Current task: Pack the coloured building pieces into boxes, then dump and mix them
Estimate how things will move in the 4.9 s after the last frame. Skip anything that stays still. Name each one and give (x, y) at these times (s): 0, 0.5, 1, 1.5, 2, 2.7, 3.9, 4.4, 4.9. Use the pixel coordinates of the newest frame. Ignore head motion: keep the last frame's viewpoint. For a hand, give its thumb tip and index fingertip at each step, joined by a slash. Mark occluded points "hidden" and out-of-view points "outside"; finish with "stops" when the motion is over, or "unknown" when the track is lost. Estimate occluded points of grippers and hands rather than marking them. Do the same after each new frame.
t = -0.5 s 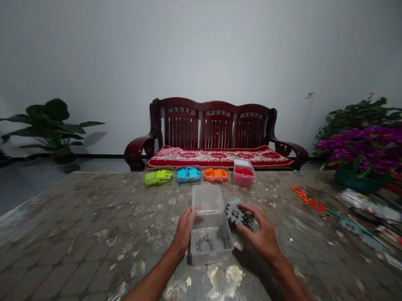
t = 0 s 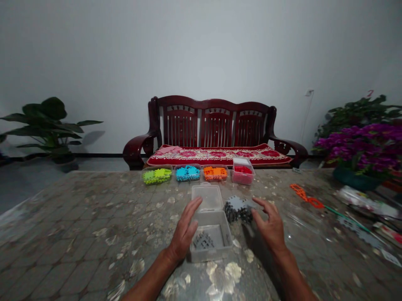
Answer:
grey toothed building piece: hidden (250, 206) (235, 209) (203, 239) hidden hidden hidden hidden hidden
grey toothed building piece: hidden hidden hidden hidden (250, 208) (222, 221) hidden hidden hidden
grey toothed building piece: hidden hidden hidden hidden hidden hidden (249, 209) (251, 201) hidden
left hand: (196, 221)/(199, 201) (201, 226)/(208, 209) (200, 226)/(206, 206) (199, 226)/(204, 204) (200, 227)/(205, 209) (200, 227)/(205, 210) (195, 219)/(198, 227) stops
right hand: (252, 209)/(252, 201) (251, 210)/(253, 199) (240, 217)/(245, 197) (247, 210)/(245, 201) (249, 213)/(254, 200) (231, 229)/(226, 212) (248, 212)/(251, 202) (253, 207)/(257, 197) (240, 215)/(236, 206)

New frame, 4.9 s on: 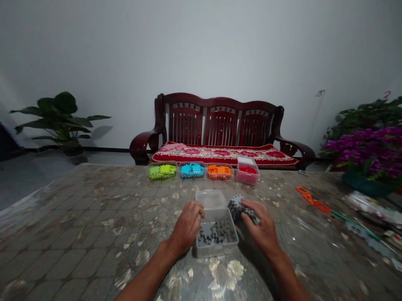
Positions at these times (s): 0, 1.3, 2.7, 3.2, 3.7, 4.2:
grey toothed building piece: hidden hidden (255, 207) (222, 224) (215, 231) (215, 231)
right hand: (244, 214)/(241, 204) (256, 209)/(251, 206) (261, 211)/(253, 201) (228, 223)/(223, 220) (222, 229)/(221, 227) (224, 225)/(223, 225)

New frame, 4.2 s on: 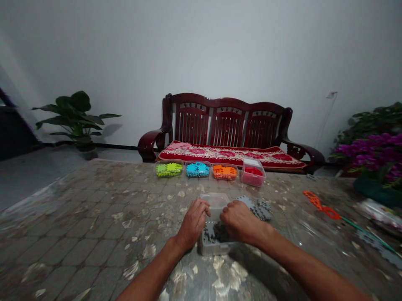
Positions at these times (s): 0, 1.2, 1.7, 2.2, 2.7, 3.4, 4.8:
clear plastic box with hinged lid: (218, 230) (220, 229) (221, 229) (219, 229) (221, 229) (221, 229) (217, 222)
grey toothed building piece: hidden (264, 204) (265, 205) (222, 218) hidden hidden hidden
left hand: (204, 212)/(209, 219) (203, 212)/(208, 219) (204, 212)/(208, 219) (203, 213)/(208, 208) (203, 212)/(209, 211) (204, 212)/(210, 213) (200, 206)/(206, 206)
right hand: (229, 225)/(227, 225) (267, 211)/(259, 200) (267, 209)/(265, 196) (234, 229)/(220, 201) (266, 205)/(258, 192) (268, 217)/(262, 199) (262, 211)/(257, 201)

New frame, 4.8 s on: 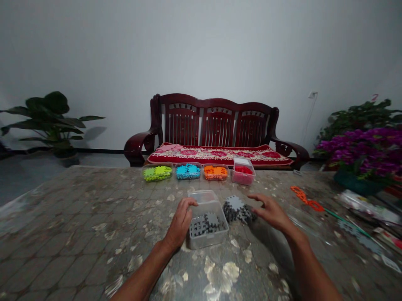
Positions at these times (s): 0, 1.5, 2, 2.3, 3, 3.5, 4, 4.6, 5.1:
grey toothed building piece: hidden hidden hidden hidden hidden (247, 213) (258, 205) (201, 223) hidden
right hand: (252, 210)/(247, 200) (248, 205)/(244, 195) (252, 220)/(243, 204) (254, 220)/(248, 208) (221, 218)/(218, 208) (251, 224)/(241, 207) (252, 213)/(250, 199) (206, 221)/(203, 212) (248, 212)/(246, 200)

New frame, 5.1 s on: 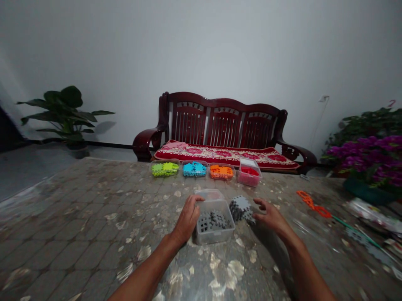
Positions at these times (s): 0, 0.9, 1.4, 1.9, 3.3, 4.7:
grey toothed building piece: (251, 212) (237, 203) hidden hidden hidden hidden
grey toothed building piece: hidden hidden (241, 203) (241, 201) (217, 221) hidden
right hand: (254, 213)/(252, 201) (240, 210)/(234, 186) (247, 198)/(242, 191) (244, 210)/(242, 194) (235, 208)/(230, 201) (218, 223)/(211, 204)

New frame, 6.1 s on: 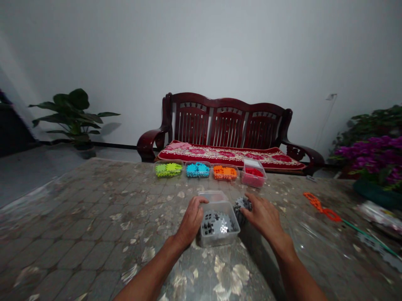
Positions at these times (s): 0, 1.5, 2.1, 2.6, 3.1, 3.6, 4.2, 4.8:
grey toothed building piece: hidden hidden (243, 204) (243, 206) (227, 210) hidden hidden hidden
grey toothed building piece: hidden hidden hidden hidden hidden hidden (245, 207) (221, 217)
right hand: (245, 208)/(245, 195) (248, 209)/(247, 195) (240, 209)/(234, 196) (248, 214)/(245, 199) (235, 218)/(229, 200) (240, 206)/(237, 194) (248, 212)/(245, 196) (226, 220)/(217, 208)

